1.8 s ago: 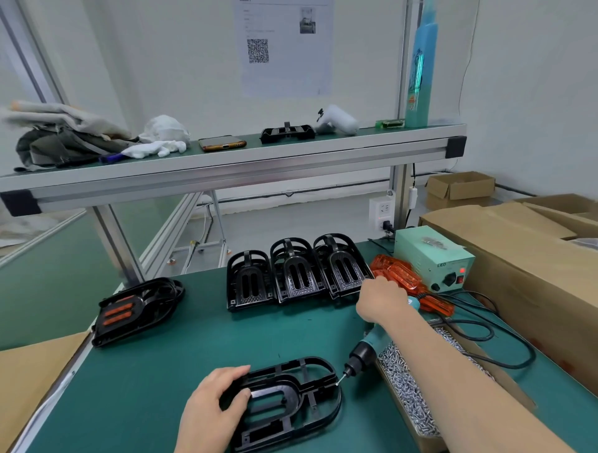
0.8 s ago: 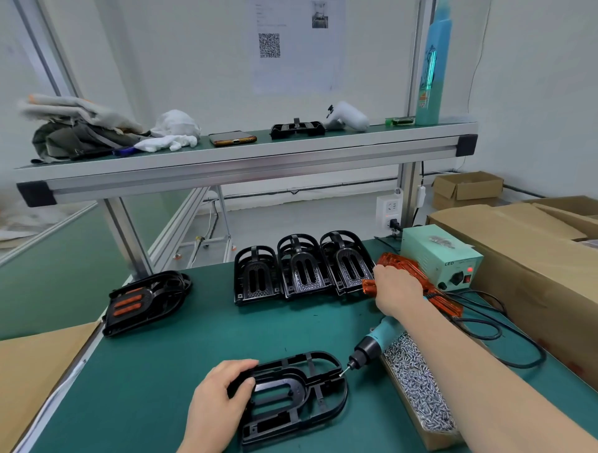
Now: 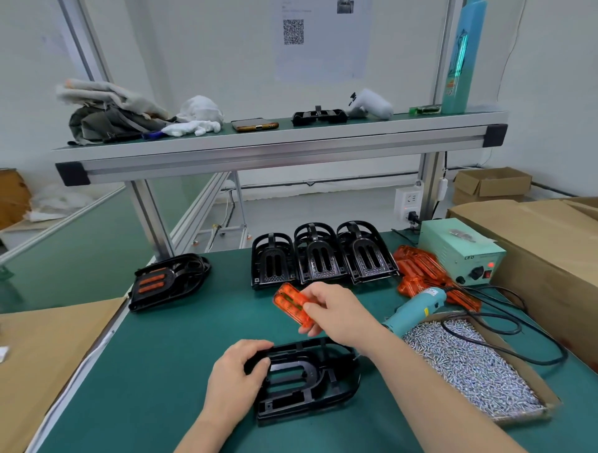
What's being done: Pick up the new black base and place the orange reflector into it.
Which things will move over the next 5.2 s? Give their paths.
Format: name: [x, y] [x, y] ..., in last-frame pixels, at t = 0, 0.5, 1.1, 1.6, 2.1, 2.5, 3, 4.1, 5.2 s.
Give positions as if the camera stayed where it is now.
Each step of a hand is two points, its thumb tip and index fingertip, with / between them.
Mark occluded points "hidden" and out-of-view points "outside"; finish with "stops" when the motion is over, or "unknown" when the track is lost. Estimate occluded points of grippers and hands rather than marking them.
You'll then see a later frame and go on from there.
black plastic pedal base: [303, 379] [305, 394] [305, 394] [305, 394] [305, 394] [305, 394] [305, 394] [309, 390] [310, 389]
orange reflector: [295, 305] [294, 331] [295, 328] [293, 329] [293, 329] [296, 350] [286, 387] [297, 388] [297, 389]
left hand: [267, 360]/[276, 346] [266, 352]/[270, 322] [281, 333]/[283, 311] [279, 331]/[280, 310] [278, 333]/[278, 309] [282, 366]/[281, 338] [286, 402]/[286, 373] [294, 383]/[297, 383] [352, 347]/[362, 338]
right hand: [313, 304]/[298, 304] [310, 327]/[287, 333] [305, 323]/[292, 331] [303, 321]/[291, 332] [302, 323]/[295, 329] [300, 335]/[295, 336] [285, 369]/[290, 370] [413, 364]/[409, 360] [376, 320]/[382, 336]

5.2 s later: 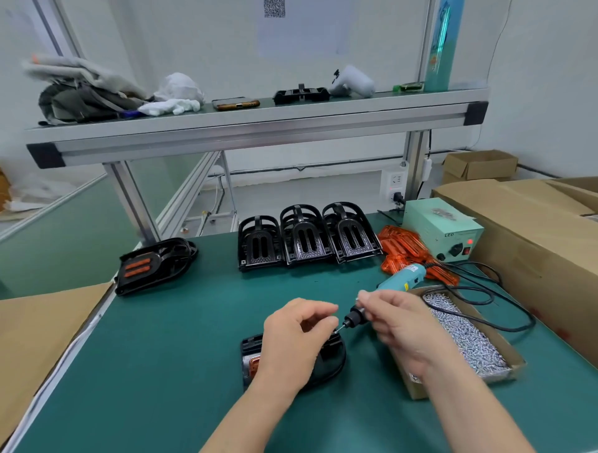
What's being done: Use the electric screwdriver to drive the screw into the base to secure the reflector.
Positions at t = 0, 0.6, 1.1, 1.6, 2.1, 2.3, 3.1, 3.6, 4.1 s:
orange reflector: [256, 365] [256, 365] [256, 365] [256, 365] [256, 365] [256, 365] [270, 350] [267, 358] [267, 359]
teal electric screwdriver: [392, 286] [392, 286] [389, 291] [379, 256] [358, 242] [358, 242] [340, 239] [310, 256] [302, 259]
small silver screw: [358, 300] [301, 302] [285, 312] [291, 326] [294, 321] [296, 320] hidden hidden hidden
left hand: [333, 319]/[342, 311] [301, 301]/[301, 297] [284, 315]/[287, 309] [287, 327]/[292, 322] [290, 325]/[296, 322] [294, 323]/[297, 318] [278, 335]/[280, 317] [288, 375]/[276, 330] [288, 374]/[278, 331]
right hand: [357, 294]/[362, 309] [372, 274]/[385, 283] [381, 275]/[403, 283] [365, 228]/[372, 232] [342, 221]/[352, 230] [342, 222]/[352, 231] [321, 228]/[328, 241] [287, 252]/[298, 264] [277, 259]/[285, 268]

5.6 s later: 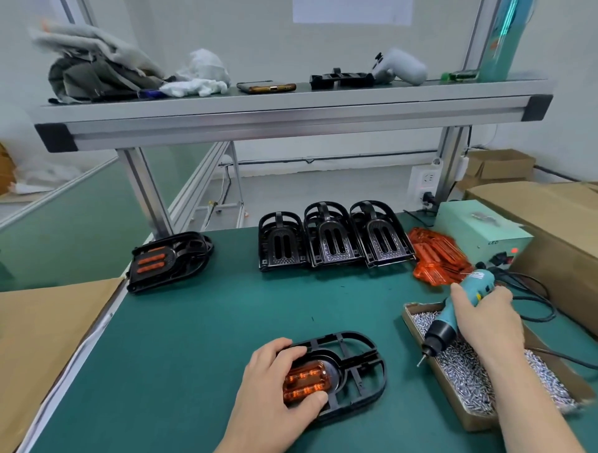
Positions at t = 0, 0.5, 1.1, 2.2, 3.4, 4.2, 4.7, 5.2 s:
orange reflector: [306, 381] [307, 380] [308, 382] [312, 382] [325, 379] stops
teal electric screwdriver: [458, 311] [464, 302] [464, 302] [464, 302] [460, 309] [402, 272] [398, 268] [397, 266]
small silver screw: hidden hidden hidden [345, 311] [318, 329] [338, 351] [325, 346] [326, 343]
left hand: [323, 402]/[311, 346] [327, 402]/[314, 349] [325, 395]/[313, 347] [307, 341]/[313, 327] [322, 336]/[321, 335] [340, 364]/[343, 366] [320, 356]/[322, 364] [330, 352]/[330, 349]
right hand: [452, 286]/[488, 301] [417, 305]/[417, 307] [425, 307]/[422, 310] [344, 309]/[351, 317] [441, 294]/[492, 289] [378, 243]/[390, 247] [377, 239]/[388, 246] [374, 238]/[386, 244]

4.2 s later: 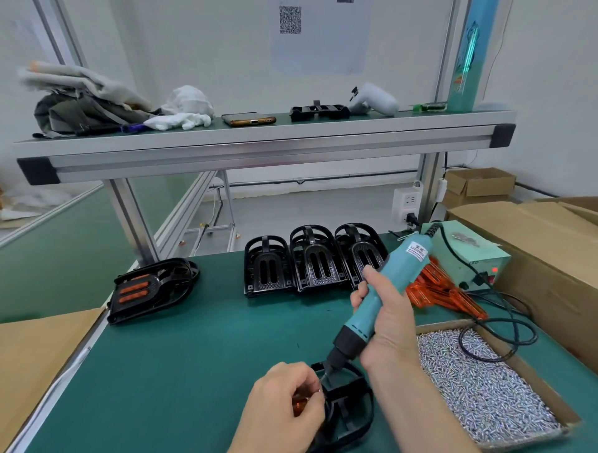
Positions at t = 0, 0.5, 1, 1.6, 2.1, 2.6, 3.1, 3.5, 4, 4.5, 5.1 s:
black plastic pedal base: [318, 411] [318, 411] [318, 411] [318, 411] [318, 411] [318, 411] [318, 411] [318, 411] [318, 411] [306, 415] [301, 421]
orange reflector: [300, 407] [300, 407] [300, 407] [300, 407] [300, 407] [300, 407] [300, 407] [300, 407] [300, 407] [279, 428] [265, 433]
teal electric screwdriver: [381, 297] [378, 293] [376, 291] [378, 292] [377, 290] [375, 290] [375, 289] [374, 291] [374, 294] [341, 285] [274, 311]
small silver screw: [320, 382] [308, 377] [308, 374] [307, 373] [305, 375] [305, 374] [305, 375] [303, 375] [301, 369] [289, 392] hidden
left hand: [321, 396]/[324, 399] [303, 387]/[304, 397] [313, 383]/[311, 380] [308, 381]/[304, 389] [309, 382]/[306, 382] [307, 382]/[304, 381] [308, 381]/[304, 381] [300, 385]/[296, 389] [296, 375]/[289, 381] outside/[264, 352] outside/[244, 346]
right hand: [358, 268]/[370, 272] [357, 264]/[368, 271] [354, 263]/[366, 270] [359, 265]/[370, 270] [357, 264]/[368, 266] [356, 266]/[368, 267] [356, 265]/[368, 266] [353, 267]/[365, 272] [355, 266]/[367, 274] [313, 268]/[330, 275] [249, 304]/[264, 308]

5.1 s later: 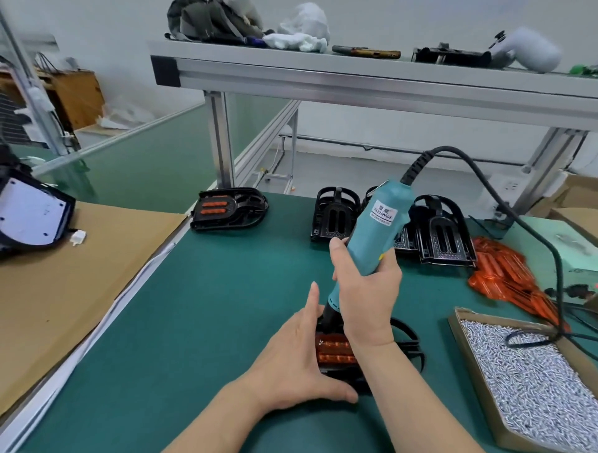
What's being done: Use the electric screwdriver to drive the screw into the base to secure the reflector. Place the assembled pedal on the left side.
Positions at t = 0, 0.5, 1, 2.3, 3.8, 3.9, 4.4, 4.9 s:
black plastic pedal base: [350, 357] [349, 356] [349, 355] [361, 353] [300, 263] [293, 270] [232, 218] [222, 217]
orange reflector: [335, 349] [333, 349] [334, 350] [348, 352] [277, 257] [265, 264] [215, 217] [206, 215]
teal electric screwdriver: [368, 248] [360, 248] [358, 252] [509, 323] stops
left hand: [361, 396]/[312, 278] [359, 394]/[321, 276] [358, 389]/[324, 277] [368, 399]/[353, 294] [278, 268]/[283, 265] [275, 268]/[281, 267] [228, 234]/[226, 231] [215, 229]/[206, 237]
right hand: [334, 239]/[346, 247] [327, 243]/[339, 251] [326, 245]/[337, 261] [501, 308]/[547, 317] [343, 273]/[328, 279] [340, 268]/[316, 279] [299, 298]/[292, 285] [302, 296]/[296, 290]

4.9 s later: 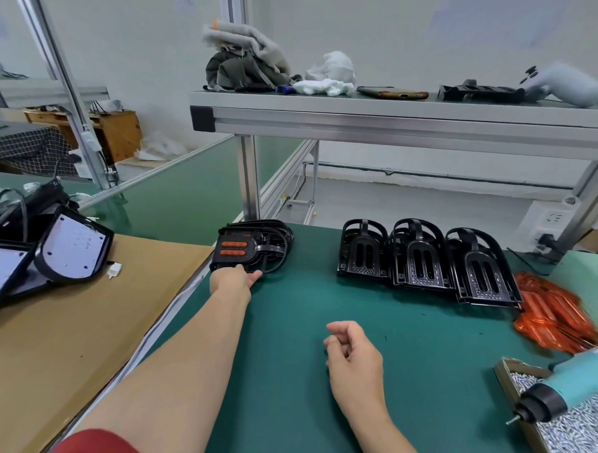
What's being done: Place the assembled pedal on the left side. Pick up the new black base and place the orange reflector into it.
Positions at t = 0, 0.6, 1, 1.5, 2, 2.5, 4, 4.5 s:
black plastic pedal base: [363, 248] [363, 248] [363, 248] [366, 247] [361, 254] [386, 324] [413, 417] [416, 424]
left hand: [242, 262]/[232, 269] [236, 268]/[234, 281] [336, 269]/[328, 264] [337, 258]/[339, 266] [326, 280]/[327, 268] [326, 336]/[336, 327] [370, 363]/[371, 364] [371, 361]/[364, 368]
right hand: [331, 338]/[324, 331] [331, 338]/[325, 331] [367, 333]/[365, 323] [365, 330]/[361, 320] [367, 327]/[367, 319] [425, 300]/[427, 289] [546, 322]/[552, 312] [532, 328]/[550, 328]

